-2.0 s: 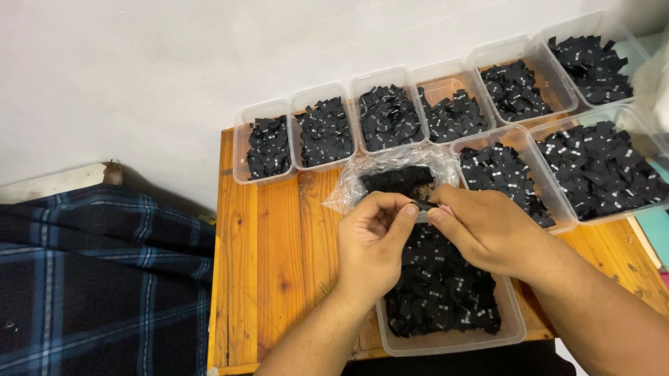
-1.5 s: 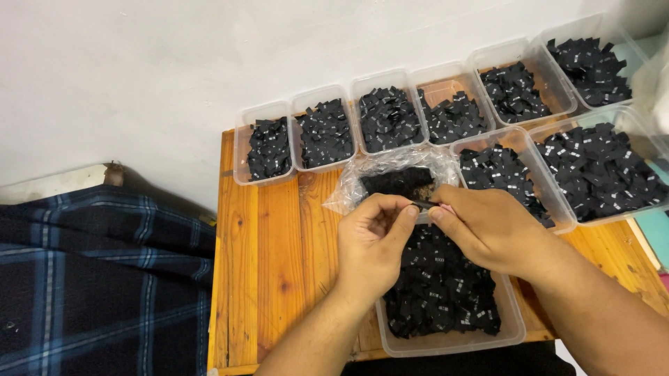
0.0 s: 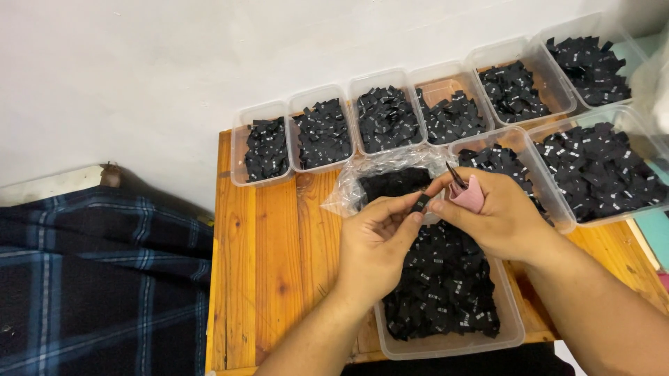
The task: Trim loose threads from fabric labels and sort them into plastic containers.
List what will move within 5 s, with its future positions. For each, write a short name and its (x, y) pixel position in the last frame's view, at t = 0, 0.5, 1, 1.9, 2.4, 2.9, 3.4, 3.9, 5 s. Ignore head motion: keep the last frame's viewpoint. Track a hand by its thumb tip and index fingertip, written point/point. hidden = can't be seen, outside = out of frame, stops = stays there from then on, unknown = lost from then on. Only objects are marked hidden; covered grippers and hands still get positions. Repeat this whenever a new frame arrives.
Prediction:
thread snips with pink grip: (466, 191) (485, 175) (494, 165) (598, 135) (588, 151) (638, 142) (646, 63) (604, 77) (444, 194)
small black fabric label: (421, 204) (438, 190) (447, 181) (553, 151) (538, 170) (590, 160) hidden hidden hidden
left hand: (423, 215)/(420, 193) (399, 203)/(397, 184) (393, 201)/(393, 199) (409, 221)/(432, 217) (412, 235)/(417, 244) (447, 237)/(433, 233) (426, 232)/(422, 225) (411, 223)/(421, 217) (390, 234)/(395, 232)
right hand: (432, 203)/(429, 193) (453, 185)/(455, 188) (463, 177)/(464, 186) (566, 145)/(566, 151) (552, 166)/(554, 169) (597, 161)/(601, 166) (623, 78)/(619, 82) (596, 96)/(591, 88) (435, 202)/(427, 193)

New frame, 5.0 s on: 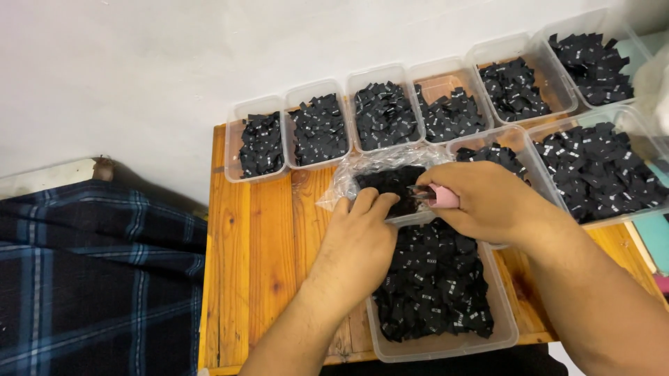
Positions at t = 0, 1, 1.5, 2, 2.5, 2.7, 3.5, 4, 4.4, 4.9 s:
thread snips with pink grip: (439, 195) (460, 188) (460, 173) (432, 182) (429, 191) (428, 191) (454, 173) (462, 164) (459, 174) (451, 184)
small black fabric label: hidden (416, 207) (407, 186) (402, 180) (402, 187) (402, 187) (415, 180) (419, 181) (411, 188) (410, 192)
left hand: (384, 236)/(389, 234) (415, 225)/(412, 206) (404, 194)/(402, 181) (397, 184)/(398, 178) (399, 189)/(397, 184) (399, 189)/(398, 186) (401, 193)/(407, 171) (415, 203)/(405, 182) (404, 193)/(404, 188) (400, 192)/(404, 177)
right hand: (430, 204)/(422, 194) (423, 204)/(419, 200) (425, 190)/(424, 185) (435, 184)/(427, 192) (425, 189)/(426, 201) (425, 189)/(426, 200) (422, 177)/(419, 173) (438, 173)/(439, 179) (428, 186)/(421, 164) (421, 193)/(418, 187)

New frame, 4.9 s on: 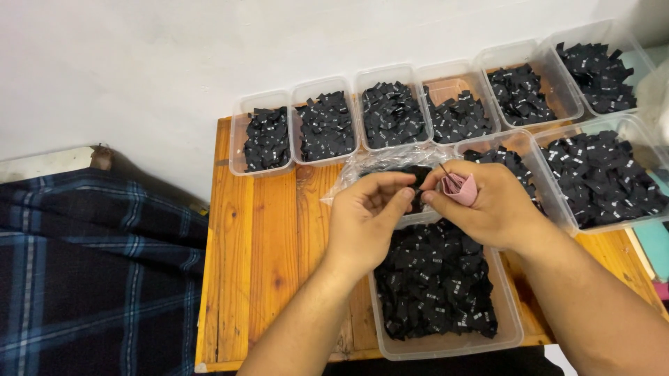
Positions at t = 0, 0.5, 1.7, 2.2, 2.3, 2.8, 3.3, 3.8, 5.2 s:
thread snips with pink grip: (458, 186) (465, 185) (472, 176) (473, 172) (472, 173) (472, 175) (473, 173) (474, 179) (507, 171)
left hand: (408, 192)/(412, 177) (410, 195)/(407, 186) (419, 206)/(405, 181) (418, 202)/(406, 177) (417, 201)/(405, 176) (422, 204)/(408, 179) (420, 205)/(408, 180) (424, 205)/(412, 183) (424, 206)/(408, 195)
right hand: (427, 194)/(425, 188) (425, 197)/(422, 184) (427, 198)/(428, 172) (430, 194)/(431, 169) (430, 195)/(431, 170) (425, 198)/(429, 169) (432, 195)/(433, 167) (423, 203)/(429, 173) (447, 194)/(484, 183)

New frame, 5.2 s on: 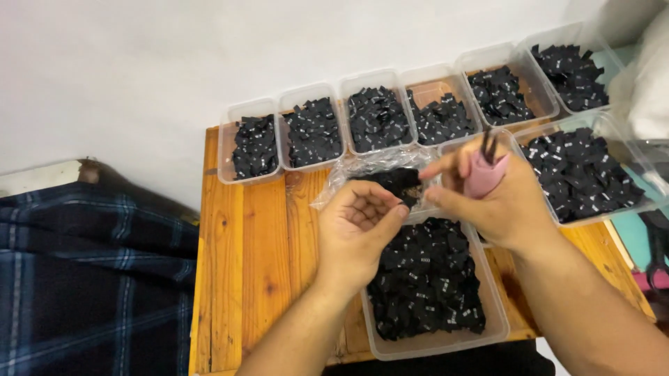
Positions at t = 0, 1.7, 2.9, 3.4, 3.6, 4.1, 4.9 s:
thread snips with pink grip: (485, 170) (481, 170) (455, 188) (461, 182) (464, 173) (443, 101) (440, 99)
small black fabric label: hidden (424, 190) (403, 204) (407, 204) (411, 197) hidden hidden
left hand: (406, 207)/(390, 197) (396, 375)/outside (397, 208)/(384, 186) (406, 213)/(403, 197) (400, 207)/(397, 200) (385, 202)/(377, 235) (352, 187)/(358, 185)
right hand: (429, 194)/(463, 183) (433, 191)/(449, 174) (413, 208)/(414, 185) (417, 203)/(420, 178) (421, 192)/(425, 168) (423, 133)/(428, 113) (421, 124)/(418, 100)

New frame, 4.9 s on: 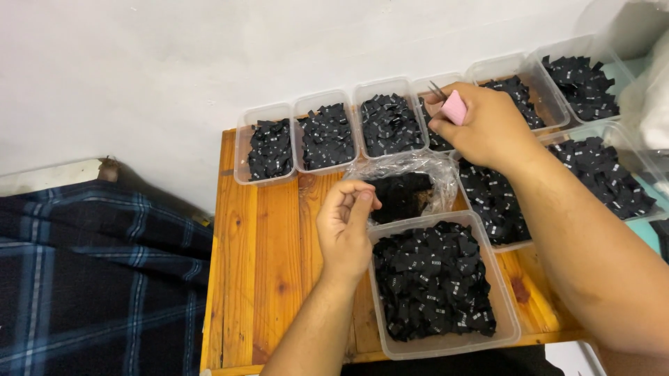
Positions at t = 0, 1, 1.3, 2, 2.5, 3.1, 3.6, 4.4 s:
thread snips with pink grip: (452, 107) (456, 173) (454, 174) (466, 175) (457, 186) (449, 191) (450, 191) (427, 201)
small black fabric label: hidden hidden hidden hidden (416, 200) (414, 201) (399, 193) (397, 195)
left hand: (366, 189)/(372, 188) (413, 267)/(421, 258) (411, 262)/(415, 264) (409, 223)/(410, 218) (407, 211)/(403, 198) (414, 207)/(414, 202) (397, 197)/(398, 191) (393, 198)/(393, 198)
right hand: (433, 131)/(431, 108) (428, 182)/(426, 170) (425, 180)/(424, 171) (432, 190)/(432, 182) (428, 197)/(425, 195) (419, 200)/(421, 204) (422, 204)/(417, 192) (425, 209)/(419, 199)

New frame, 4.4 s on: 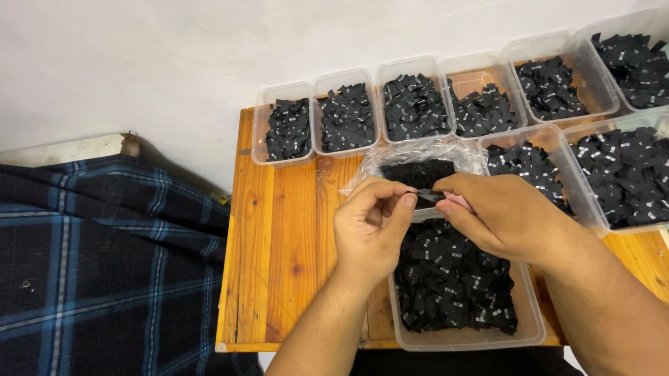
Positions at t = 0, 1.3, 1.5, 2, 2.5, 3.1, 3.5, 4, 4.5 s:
thread snips with pink grip: (447, 198) (460, 175) (464, 171) (465, 169) (469, 170) (470, 167) (471, 168) (497, 184) (485, 191)
small black fabric label: (415, 192) (399, 179) (395, 178) (387, 182) (335, 143) hidden hidden hidden hidden
left hand: (411, 195)/(411, 195) (398, 187)/(399, 173) (392, 186)/(395, 170) (389, 184)/(389, 177) (348, 133)/(355, 133) (427, 241)/(432, 238) (422, 238)/(418, 248) (440, 214)/(448, 208) (439, 201)/(451, 190)
right hand: (445, 207)/(439, 196) (455, 181)/(473, 195) (460, 176)/(475, 189) (460, 173)/(477, 188) (462, 174)/(484, 188) (464, 169)/(465, 176) (464, 172)/(458, 153) (470, 203)/(451, 187) (445, 211)/(445, 207)

